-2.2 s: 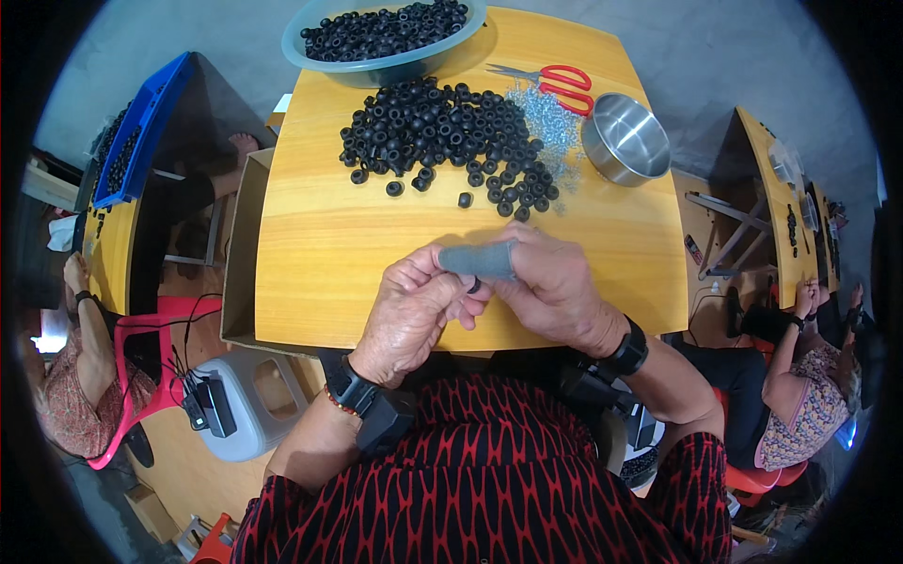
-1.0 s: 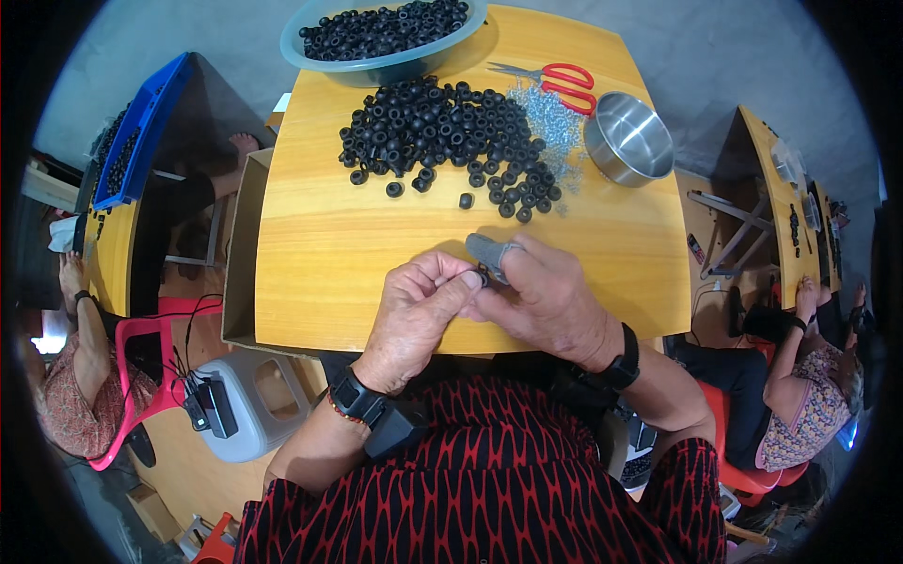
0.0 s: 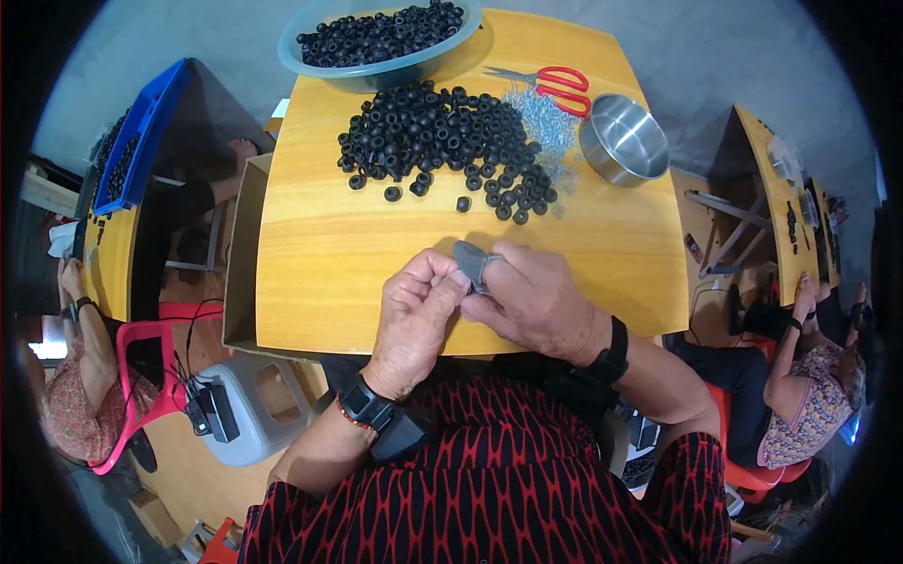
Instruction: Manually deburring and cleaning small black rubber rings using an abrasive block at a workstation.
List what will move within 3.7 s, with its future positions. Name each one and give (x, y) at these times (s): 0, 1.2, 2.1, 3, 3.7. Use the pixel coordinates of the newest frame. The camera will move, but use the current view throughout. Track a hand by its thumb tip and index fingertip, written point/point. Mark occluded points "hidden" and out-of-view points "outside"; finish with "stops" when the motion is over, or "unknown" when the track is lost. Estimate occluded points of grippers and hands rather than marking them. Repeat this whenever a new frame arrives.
black rubber ring: (467, 285) (467, 277) (461, 272) (447, 256) (441, 258)
left hand: (461, 272)/(465, 277) (466, 275)/(472, 281) (458, 270)/(464, 276) (440, 252)/(447, 255) (431, 250)/(444, 255)
right hand: (473, 306)/(491, 281) (472, 298)/(494, 278) (466, 295)/(483, 274) (472, 252)/(458, 222) (461, 255)/(455, 238)

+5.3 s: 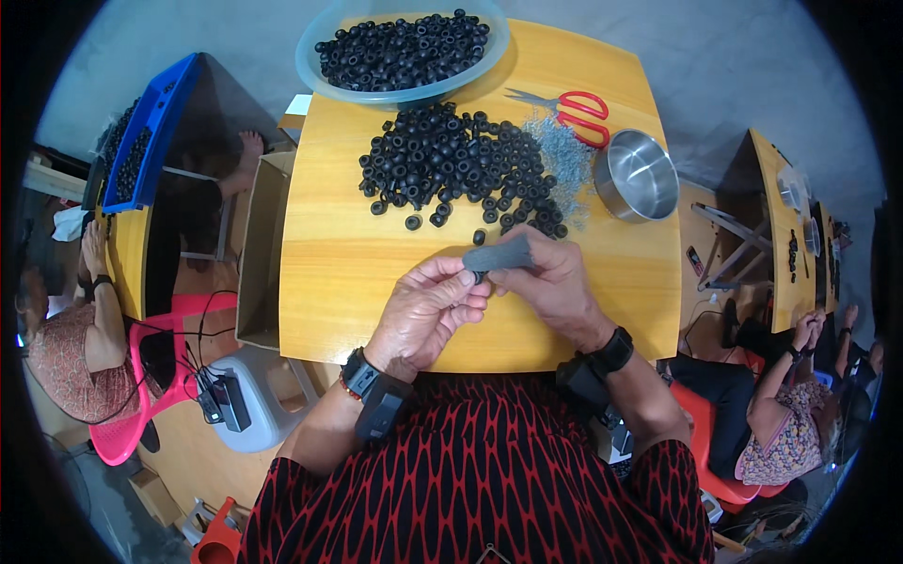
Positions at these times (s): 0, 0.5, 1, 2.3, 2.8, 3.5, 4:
right hand: (494, 273)/(484, 259) (490, 280)/(481, 264) (486, 290)/(482, 263) (472, 304)/(494, 283) (467, 305)/(489, 284) stops

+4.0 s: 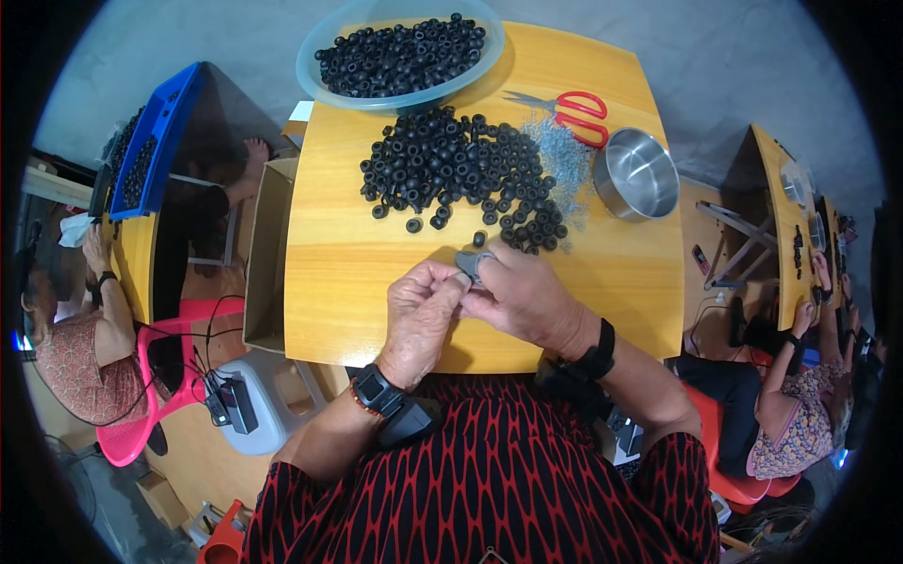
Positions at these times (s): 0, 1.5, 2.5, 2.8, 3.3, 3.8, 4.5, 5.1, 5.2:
right hand: (468, 303)/(487, 281) (480, 279)/(493, 275) (469, 303)/(482, 275) (466, 302)/(473, 267) (461, 310)/(473, 280) (459, 312)/(477, 287) (459, 314)/(476, 285) (466, 301)/(484, 279) (466, 299)/(484, 281)

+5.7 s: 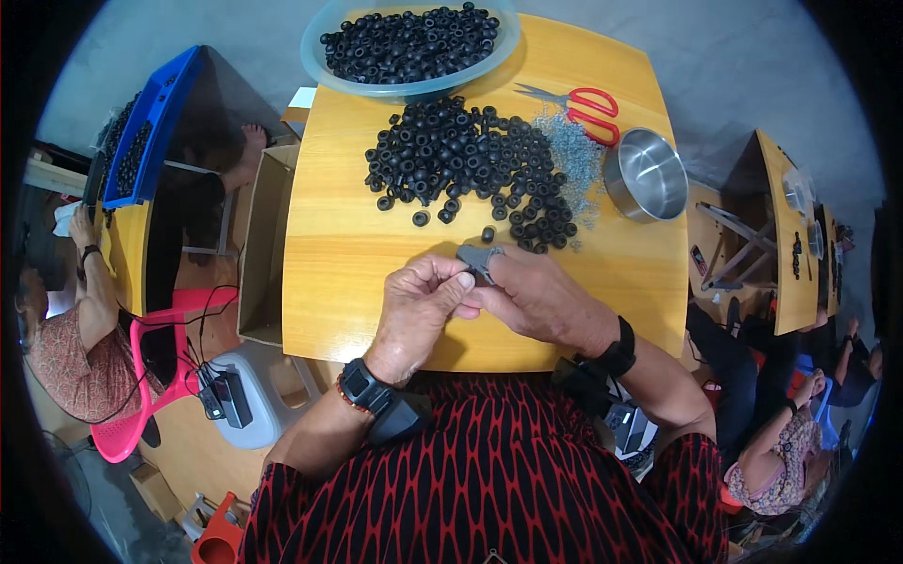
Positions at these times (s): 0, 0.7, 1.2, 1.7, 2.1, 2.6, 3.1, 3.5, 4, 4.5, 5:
black rubber ring: (471, 278) (467, 283) (473, 287) (435, 275) (426, 273) (428, 277) (431, 277) stops
left hand: (465, 276)/(471, 272) (459, 283)/(462, 275) (465, 286)/(475, 272) (433, 274)/(436, 262) (428, 270)/(425, 268) (429, 274)/(426, 270) (430, 273)/(429, 269) (431, 275)/(430, 270) (434, 276)/(433, 270) stops
right hand: (484, 295)/(499, 281) (487, 280)/(479, 263) (489, 280)/(477, 253) (489, 267)/(491, 257) (479, 246)/(489, 243) (487, 215)/(488, 212) (467, 208)/(463, 207) (478, 207)/(479, 205) (487, 218)/(490, 215) (481, 220)/(477, 218) (468, 234)/(458, 209)

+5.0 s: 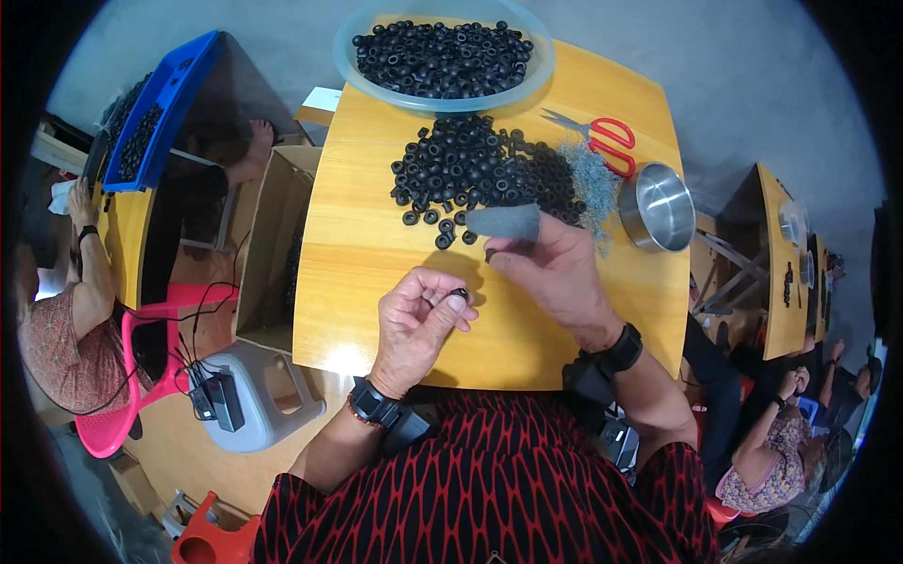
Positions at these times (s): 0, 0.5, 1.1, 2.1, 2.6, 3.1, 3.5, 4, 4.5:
black rubber ring: (459, 296) (475, 296) (489, 298) (499, 308) (495, 303) (497, 303) (498, 303) (503, 311) (498, 313)
small black rubber insert: (491, 255) (495, 282) (503, 289) (501, 300) (497, 293) hidden hidden hidden hidden
left hand: (460, 297)/(461, 287) (475, 298)/(476, 283) (483, 299)/(491, 282) (485, 301)/(499, 289) (482, 298)/(496, 290) (484, 295)/(497, 291) (487, 301)/(497, 299) (495, 305)/(503, 301) (488, 305)/(492, 301)
right hand: (496, 255)/(489, 230) (505, 283)/(500, 256) (513, 288)/(502, 267) (517, 296)/(507, 279) (519, 310)/(519, 281) (499, 326)/(516, 295) (502, 323)/(521, 304) (504, 329)/(523, 313) (501, 328)/(520, 314)

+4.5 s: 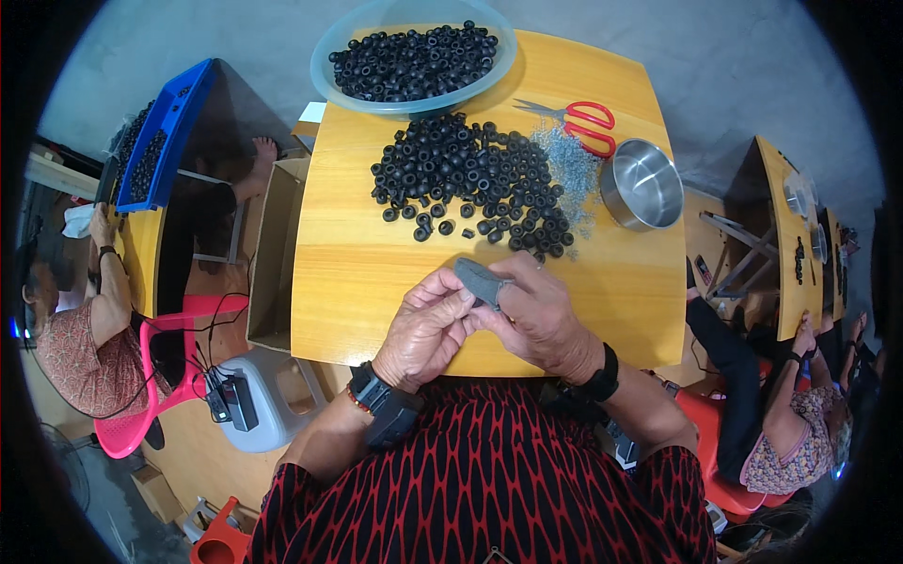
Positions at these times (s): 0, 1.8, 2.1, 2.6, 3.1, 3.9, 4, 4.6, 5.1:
left hand: (464, 291)/(467, 288) (475, 296)/(472, 279) (474, 296)/(470, 282) (467, 292)/(470, 280) (471, 294)/(475, 278) (471, 302)/(476, 292) (470, 301)/(475, 292) (469, 296)/(482, 294) (467, 303)/(482, 301)
right hand: (479, 314)/(495, 298) (494, 286)/(488, 268) (492, 286)/(484, 268) (495, 286)/(487, 268) (499, 292)/(490, 281) (505, 317)/(506, 301) (500, 317)/(504, 297) (479, 329)/(503, 306) (483, 323)/(491, 291)

